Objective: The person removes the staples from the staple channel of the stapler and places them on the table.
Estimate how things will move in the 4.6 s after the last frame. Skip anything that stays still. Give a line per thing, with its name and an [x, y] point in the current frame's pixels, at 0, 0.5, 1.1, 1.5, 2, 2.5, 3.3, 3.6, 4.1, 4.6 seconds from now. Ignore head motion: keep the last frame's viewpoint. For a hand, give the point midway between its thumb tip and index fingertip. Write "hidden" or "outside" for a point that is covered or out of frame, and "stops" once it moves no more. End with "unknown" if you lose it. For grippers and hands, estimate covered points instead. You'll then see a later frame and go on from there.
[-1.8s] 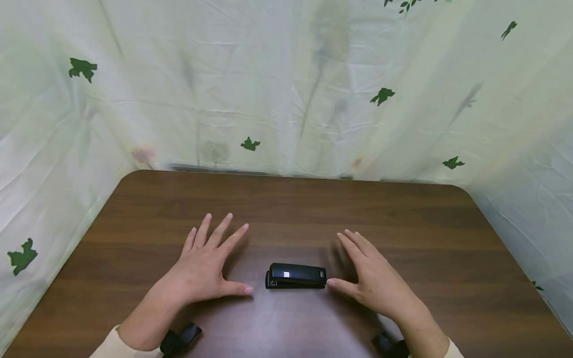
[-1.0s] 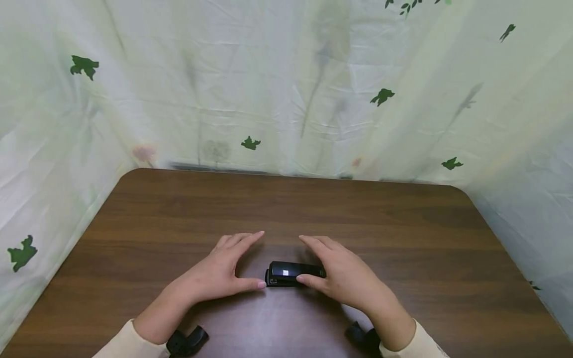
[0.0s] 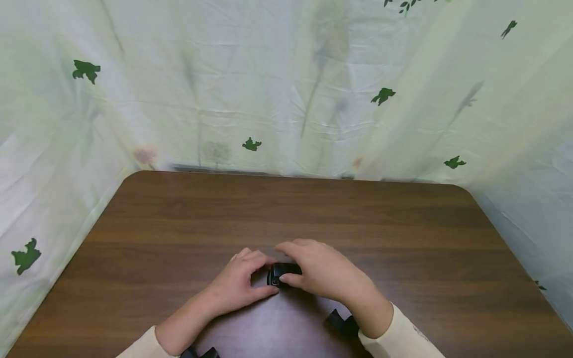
black stapler: [285, 273] [277, 273] [283, 270] [287, 269] [292, 270] [295, 271] [300, 273] [302, 273] [303, 274] [308, 274]
right hand: [270, 264] [265, 273] [270, 273] [275, 271] [282, 269] [286, 267] [296, 264] [302, 264] [306, 264] [312, 262]

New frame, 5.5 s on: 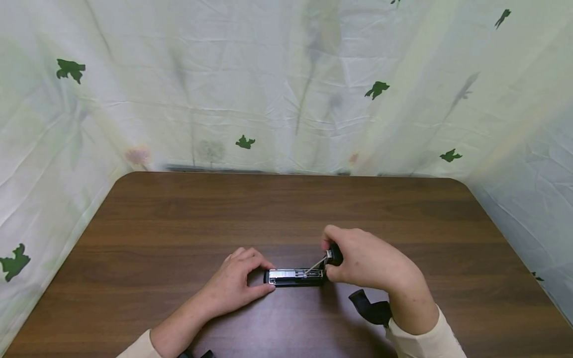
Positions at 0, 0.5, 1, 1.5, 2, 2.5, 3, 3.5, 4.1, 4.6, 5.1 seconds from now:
black stapler: [306, 275] [310, 276] [312, 277] [313, 277] [313, 275] [313, 274] [314, 274] [311, 274] [290, 278] stops
right hand: [321, 261] [326, 262] [330, 264] [334, 264] [338, 264] [335, 262] [337, 259] [327, 261] [295, 274] stops

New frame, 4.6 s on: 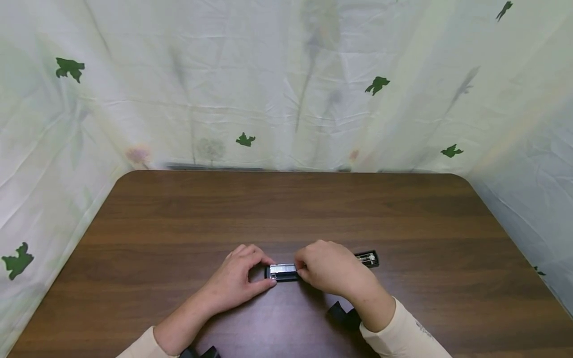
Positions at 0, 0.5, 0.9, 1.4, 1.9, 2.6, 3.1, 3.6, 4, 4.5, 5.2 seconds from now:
silver strip of staples: [289, 267] [289, 267] [289, 267] [289, 267] [289, 267] [288, 268] hidden hidden hidden [281, 298] [282, 301]
right hand: [294, 273] [294, 272] [292, 273] [292, 274] [290, 274] [284, 269] [284, 270] [288, 267] [288, 268] [280, 294] [279, 294]

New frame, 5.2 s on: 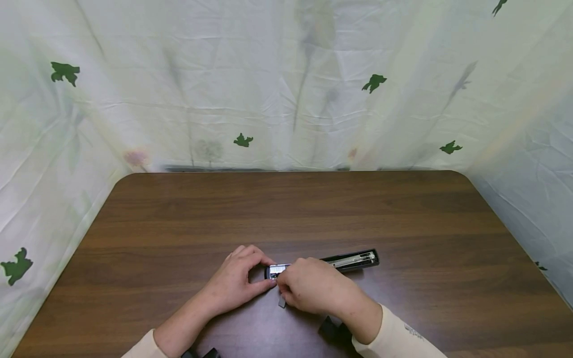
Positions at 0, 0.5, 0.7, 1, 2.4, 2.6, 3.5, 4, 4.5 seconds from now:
right hand: [279, 295] [281, 295] [282, 294] [284, 289] [279, 274] [280, 275] [279, 275] [279, 271] [277, 269]

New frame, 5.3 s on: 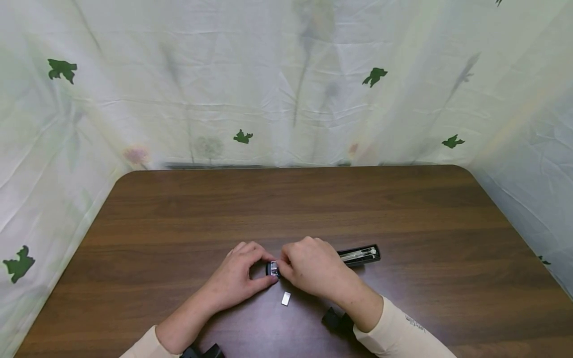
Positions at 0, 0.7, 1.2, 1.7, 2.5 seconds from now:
silver strip of staples: [286, 262] [292, 260] [304, 289] [300, 298] hidden
right hand: [276, 267] [292, 258] [305, 280] [298, 290] unknown

